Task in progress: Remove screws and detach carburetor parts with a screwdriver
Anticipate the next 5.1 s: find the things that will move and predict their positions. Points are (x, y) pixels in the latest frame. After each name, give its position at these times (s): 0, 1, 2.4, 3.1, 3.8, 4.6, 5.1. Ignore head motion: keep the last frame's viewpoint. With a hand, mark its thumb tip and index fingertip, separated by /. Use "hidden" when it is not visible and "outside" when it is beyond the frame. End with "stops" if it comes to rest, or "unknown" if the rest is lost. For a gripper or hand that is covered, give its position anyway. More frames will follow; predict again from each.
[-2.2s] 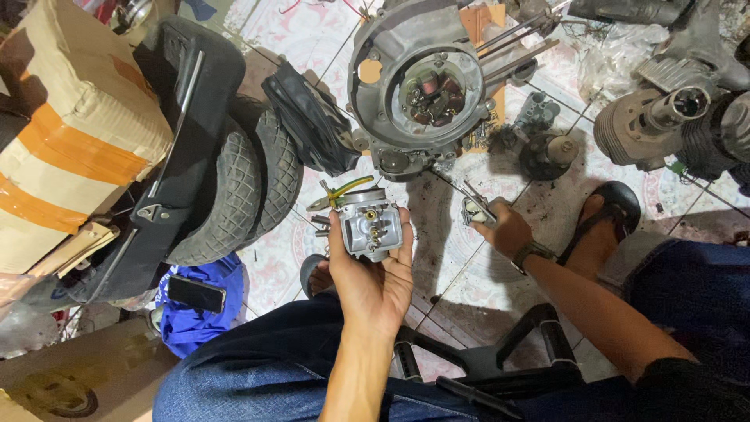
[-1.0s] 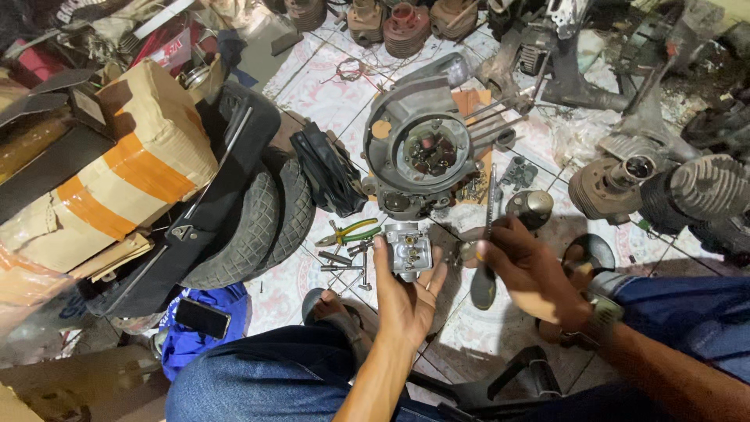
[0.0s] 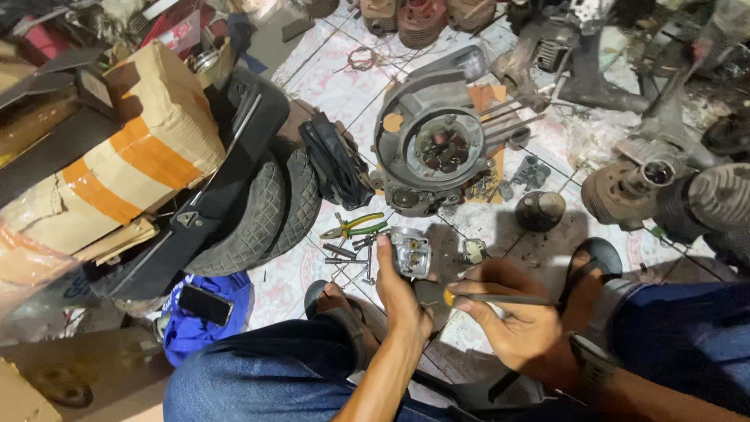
silver carburetor body: (410, 253) (396, 243) (426, 243) (446, 250) (439, 250) (432, 249) (432, 250)
black and orange handled screwdriver: (459, 298) (428, 277) (468, 284) (488, 289) (475, 291) (468, 295) (469, 297)
left hand: (380, 236)/(408, 241) (370, 230)/(395, 229) (401, 228)/(426, 237) (420, 233)/(447, 245) (413, 231)/(441, 245) (406, 234)/(435, 247) (406, 235)/(435, 250)
right hand: (461, 300)/(452, 296) (503, 272)/(485, 249) (523, 305)/(520, 292) (551, 296)/(546, 323) (517, 302)/(502, 314) (491, 315)/(489, 311) (490, 319)/(485, 308)

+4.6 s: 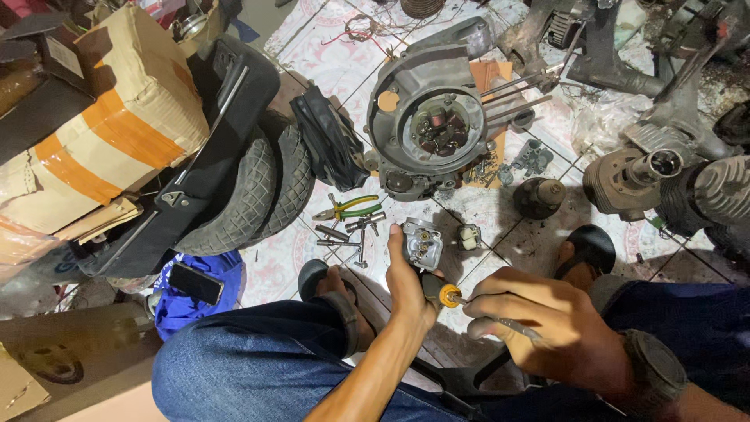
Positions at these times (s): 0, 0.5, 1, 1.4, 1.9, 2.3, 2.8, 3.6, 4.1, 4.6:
silver carburetor body: (422, 245) (422, 246) (425, 250) (418, 241) (397, 229) (376, 222) (363, 225) (355, 227) (375, 231) (459, 266)
black and orange handled screwdriver: (455, 298) (456, 300) (452, 306) (464, 303) (492, 277) (480, 302) (468, 312) (470, 309) (488, 283) (490, 264)
left hand: (395, 229)/(424, 243) (396, 230)/(425, 246) (397, 231)/(426, 249) (387, 225)/(426, 228) (371, 222)/(393, 212) (351, 220)/(372, 207) (331, 210)/(357, 206) (320, 211)/(351, 209) (346, 206)/(370, 208) (429, 241)/(433, 245)
right hand: (475, 324)/(474, 321) (474, 328)/(470, 316) (465, 329)/(457, 322) (446, 313)/(433, 281) (497, 314)/(482, 255) (498, 316)/(471, 287) (480, 329)/(457, 301) (477, 335)/(457, 294) (491, 311)/(480, 270) (454, 303)/(487, 248)

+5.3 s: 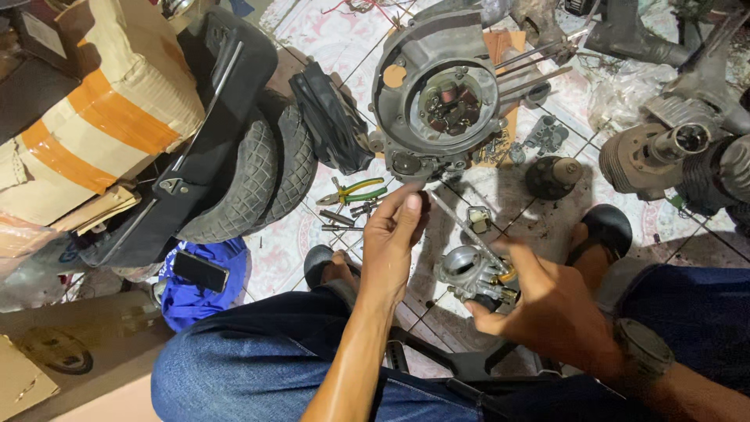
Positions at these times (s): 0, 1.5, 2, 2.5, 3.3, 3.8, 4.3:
silver carburetor body: (473, 277) (433, 232) (375, 218) (371, 219) (367, 221) (366, 225) (361, 224)
black and orange handled screwdriver: (497, 263) (507, 252) (495, 288) (494, 289) (490, 291) (480, 293) (481, 296)
left hand: (416, 201)/(421, 185) (400, 205)/(439, 203) (335, 192)/(362, 195) (333, 194)/(363, 194) (330, 200)/(349, 191) (333, 212)/(321, 203) (329, 208)/(331, 188)
right hand: (474, 308)/(495, 248) (498, 265)/(492, 239) (498, 307)/(477, 280) (506, 315)/(485, 276) (495, 306)/(474, 293) (486, 316)/(468, 297) (487, 311)/(458, 285)

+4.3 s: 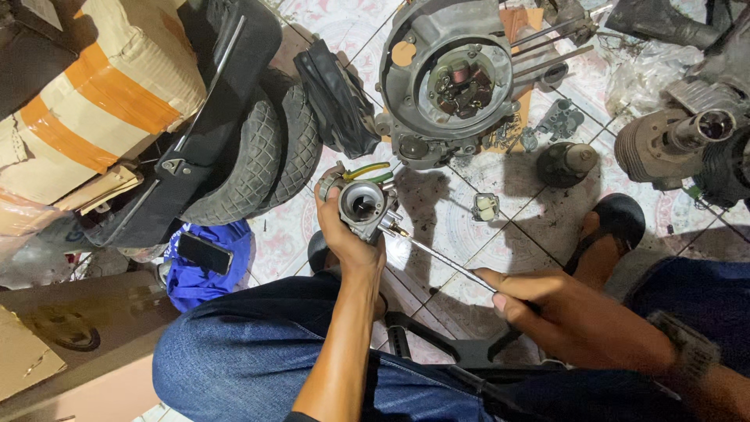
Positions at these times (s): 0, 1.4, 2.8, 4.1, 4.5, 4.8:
silver carburetor body: (367, 210) (363, 213) (423, 230) stops
black and orange handled screwdriver: (490, 287) (482, 273) (502, 249) stops
small brass jet: (401, 232) (400, 230) (464, 253) stops
left hand: (334, 192)/(337, 171) (335, 207)/(334, 191) (394, 211)/(395, 205) stops
right hand: (495, 303)/(466, 275) (504, 302)/(475, 263) (472, 269)/(472, 250) stops

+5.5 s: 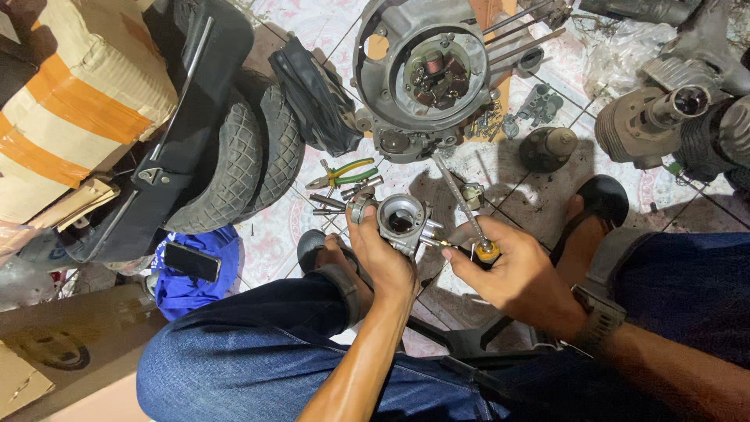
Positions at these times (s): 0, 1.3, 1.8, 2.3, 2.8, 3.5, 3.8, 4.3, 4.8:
silver carburetor body: (403, 224) (404, 223) (403, 223) (371, 214) (363, 215) (347, 216) (348, 217) (364, 217) (374, 207)
black and orange handled screwdriver: (484, 240) (485, 240) (483, 241) (513, 182) (494, 201) (483, 190) (482, 190) (492, 215) (523, 248)
left hand: (372, 206)/(376, 203) (374, 207)/(376, 204) (370, 209)/(374, 203) (350, 199)/(343, 218) (343, 200)/(340, 218) (328, 211)/(336, 205) (330, 211)/(337, 206) (336, 209)/(351, 200) (345, 192)/(367, 181)
right hand: (448, 257)/(454, 241) (452, 257)/(456, 240) (450, 257)/(455, 240) (475, 187)/(488, 192) (481, 205)/(486, 198) (479, 199)/(480, 186) (479, 195)/(485, 187) (479, 221)/(482, 224) (524, 269)/(498, 232)

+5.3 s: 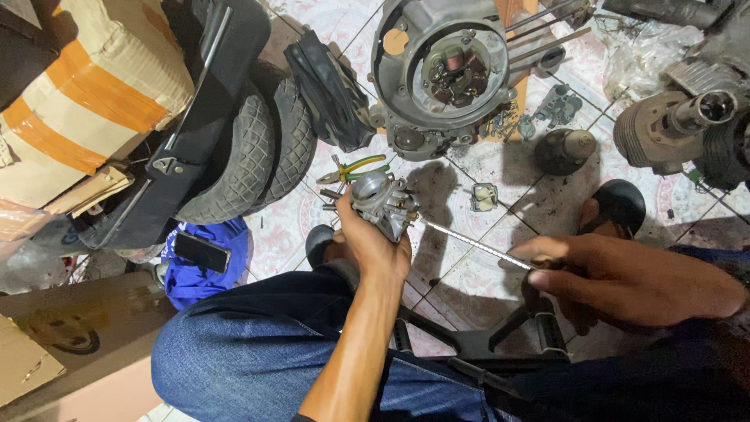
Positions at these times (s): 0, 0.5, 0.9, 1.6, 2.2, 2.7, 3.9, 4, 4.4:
silver carburetor body: (382, 204) (380, 205) (379, 204) (378, 202) (375, 203) (376, 206) (399, 207) stops
black and orange handled screwdriver: (525, 266) (523, 276) (523, 276) (524, 276) (517, 276) (508, 276) (529, 250) stops
left hand: (352, 187)/(371, 180) (352, 187)/(368, 182) (349, 188)/(371, 181) (345, 189)/(367, 181) (343, 192)/(356, 186) (343, 198)/(351, 190) (369, 201)/(375, 192) (368, 200)/(375, 193) (373, 200)/(376, 198)
right hand: (535, 280)/(500, 258) (533, 277)/(504, 268) (537, 275)/(511, 264) (527, 274)/(510, 296) (517, 275)/(508, 296) (514, 285)/(494, 285) (523, 255)/(536, 252) (519, 253)/(532, 250) (517, 257)/(537, 254)

